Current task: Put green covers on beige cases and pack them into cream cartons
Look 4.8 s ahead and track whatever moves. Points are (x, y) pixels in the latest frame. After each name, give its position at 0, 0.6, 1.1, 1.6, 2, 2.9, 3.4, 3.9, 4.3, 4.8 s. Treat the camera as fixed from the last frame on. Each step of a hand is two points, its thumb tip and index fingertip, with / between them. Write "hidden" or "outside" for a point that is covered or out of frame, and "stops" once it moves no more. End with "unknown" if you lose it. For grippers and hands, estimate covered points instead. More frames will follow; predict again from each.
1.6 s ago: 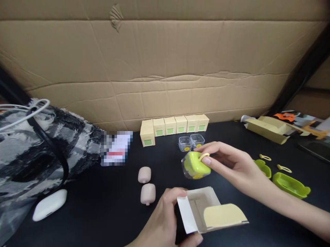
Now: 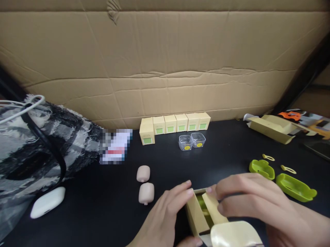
cream carton: (209, 218) (207, 213) (207, 213) (207, 214) (198, 164) (159, 132) stops
yellow loop strap: (268, 157) (268, 157) (268, 157) (268, 157) (268, 157) (268, 157) (268, 157) (268, 157) (273, 160) (283, 161)
left hand: (197, 243)/(191, 193) outside/(184, 192) outside/(194, 194) (200, 245)/(197, 205) (186, 230)/(174, 191) (183, 230)/(187, 204) (183, 228)/(191, 217) (182, 226)/(190, 231) stops
right hand: outside/(218, 210) (205, 192)/(202, 196) (199, 189)/(198, 189) (205, 209)/(206, 200) (207, 173)/(201, 151) (158, 133)/(157, 127) (168, 127)/(167, 122) (249, 142)/(251, 145) (256, 151)/(262, 156) (262, 155)/(256, 160)

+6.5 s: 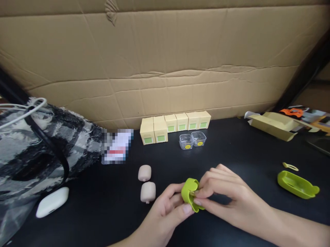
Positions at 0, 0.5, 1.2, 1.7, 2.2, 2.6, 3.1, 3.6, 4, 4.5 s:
green cover: (191, 194) (190, 195) (192, 194) (189, 205) (195, 217) (196, 223) (193, 220) (199, 230) (205, 236) (192, 195)
yellow loop strap: (193, 195) (193, 197) (192, 199) (192, 206) (192, 213) (194, 215) (193, 212) (195, 231) (201, 238) (187, 194)
beige case: (148, 192) (148, 192) (148, 192) (148, 192) (148, 192) (148, 192) (148, 192) (148, 192) (148, 194) (199, 153)
left hand: (195, 205)/(195, 189) (196, 206)/(195, 189) (188, 195)/(193, 182) (194, 204)/(195, 188) (182, 195)/(201, 198) (184, 199)/(203, 198) (180, 200)/(199, 200) (186, 208)/(208, 216) (193, 217)/(210, 213) (184, 194)/(189, 185)
right hand: (197, 197)/(202, 203) (195, 198)/(194, 201) (201, 195)/(193, 191) (190, 196)/(192, 204) (192, 204)/(198, 204) (197, 207)/(202, 209) (204, 211)/(206, 211) (192, 186)/(178, 191) (155, 188)/(137, 194) (194, 166)/(197, 148)

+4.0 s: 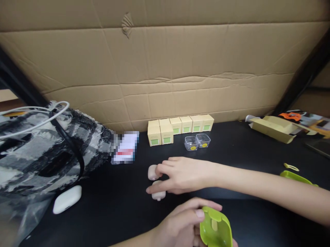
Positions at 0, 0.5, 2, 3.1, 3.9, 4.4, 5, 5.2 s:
green cover: (216, 228) (202, 192) (195, 203) (195, 205) (196, 202) (195, 202) (197, 212) (198, 213)
yellow loop strap: (214, 225) (198, 189) hidden hidden hidden hidden hidden hidden
beige case: (158, 191) (207, 152) (202, 199) (207, 214) (209, 210) (208, 210) (206, 209) (205, 211)
left hand: (205, 209)/(219, 208) (195, 189)/(198, 182) (193, 192)/(205, 187) (201, 202)/(206, 194) (203, 201)/(205, 201) (203, 203)/(202, 200) (202, 203)/(206, 199) (196, 203)/(205, 199)
right hand: (166, 185)/(150, 190) (203, 164)/(206, 147) (207, 207)/(189, 189) (207, 214)/(200, 216) (208, 218)/(202, 213) (204, 217)/(197, 213) (203, 215)/(191, 212) (203, 227)/(189, 202)

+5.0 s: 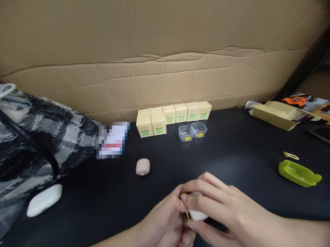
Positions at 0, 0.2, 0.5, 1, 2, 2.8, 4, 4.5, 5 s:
green cover: (188, 211) (188, 213) (193, 205) (191, 119) (190, 179) (188, 186) stops
yellow loop strap: hidden hidden hidden (202, 118) (191, 172) (190, 180) (187, 178) (189, 177) (186, 178)
beige case: (197, 208) (196, 210) (193, 205) (184, 120) hidden hidden hidden hidden hidden
clear tub with yellow sticker: (185, 133) (185, 133) (185, 133) (185, 133) (186, 191) (182, 193) (186, 197) stops
cream carton: hidden hidden hidden hidden hidden hidden (270, 117) (267, 117) (248, 130)
left hand: (193, 203)/(198, 194) (187, 202)/(197, 195) (180, 197)/(188, 190) (184, 203)/(199, 205) (187, 202)/(171, 164) (188, 199)/(180, 173) (183, 201)/(185, 180) (183, 202)/(186, 181) (182, 200)/(184, 175)
right hand: (193, 216)/(181, 212) (193, 229)/(179, 202) (202, 236)/(185, 190) (190, 131)/(187, 112) (202, 187)/(174, 173) (191, 206)/(176, 178) (256, 105)/(256, 107) (257, 108)/(257, 104) (239, 122)/(231, 113)

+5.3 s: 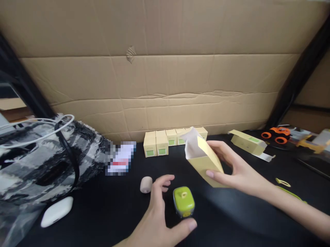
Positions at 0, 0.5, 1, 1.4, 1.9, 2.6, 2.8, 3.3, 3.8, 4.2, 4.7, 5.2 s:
green cover: (184, 200) (184, 200) (184, 200) (184, 200) (184, 200) (184, 200) (184, 200) (183, 201) (208, 191) (208, 170) (195, 183) (201, 199)
yellow loop strap: (184, 195) (184, 195) (184, 195) (184, 195) (184, 195) (184, 195) (184, 195) (197, 190) (209, 185) (211, 166) (203, 175) (201, 193)
clear tub with yellow sticker: (185, 213) (185, 213) (185, 213) (185, 213) (185, 213) (185, 213) (185, 213) (184, 213) (206, 202) (205, 179) (190, 197) (201, 210)
cream carton: (205, 159) (184, 145) (186, 150) (183, 150) (185, 153) (187, 154) (187, 154) (176, 149) (188, 176) (200, 202) (199, 207) (198, 211)
left hand: (185, 217)/(171, 178) (192, 152)/(179, 144) (181, 152)/(169, 141) (187, 174)/(186, 148) (187, 175)/(189, 152) (189, 178)/(191, 156) (188, 176)/(188, 154) (176, 161)/(161, 143) unknown
right hand: (204, 170)/(202, 145) (199, 179)/(194, 150) (193, 186)/(195, 154) (195, 182)/(192, 170) (199, 176)/(195, 176) (198, 174)/(195, 169) (198, 175)/(195, 174) (191, 220)/(182, 193) (218, 200)/(207, 188) (210, 178)/(201, 162) (199, 199)/(191, 169) (205, 209)/(192, 196)

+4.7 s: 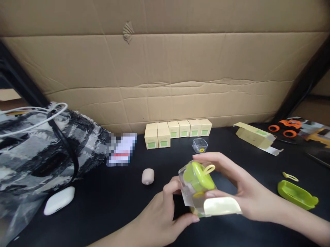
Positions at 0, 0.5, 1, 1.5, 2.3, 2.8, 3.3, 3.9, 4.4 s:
green cover: (199, 177) (205, 193) (200, 193) hidden hidden hidden hidden hidden hidden
yellow loop strap: (209, 169) (206, 188) hidden hidden hidden hidden hidden hidden hidden
clear tub with yellow sticker: (193, 191) (204, 204) hidden hidden hidden hidden hidden hidden hidden
cream carton: (204, 202) (203, 208) (202, 196) (203, 193) (201, 196) (181, 139) (174, 135) stops
green cover: (298, 195) (298, 195) (298, 195) (298, 195) (298, 195) (298, 195) (298, 195) (298, 195) (218, 189)
left hand: (194, 218)/(187, 189) (195, 216)/(190, 190) (190, 219)/(191, 185) (193, 217)/(190, 182) (188, 212)/(188, 182) (178, 205)/(186, 203) (178, 204)/(187, 204) (179, 203)/(188, 204) (189, 203)/(194, 189)
right hand: (204, 194)/(195, 163) (210, 204)/(196, 190) (216, 189)/(202, 173) (202, 174)/(201, 181) (209, 208)/(201, 183) (179, 137)/(177, 131) (172, 136)/(171, 130) (254, 168)/(248, 161) (226, 201)/(213, 171)

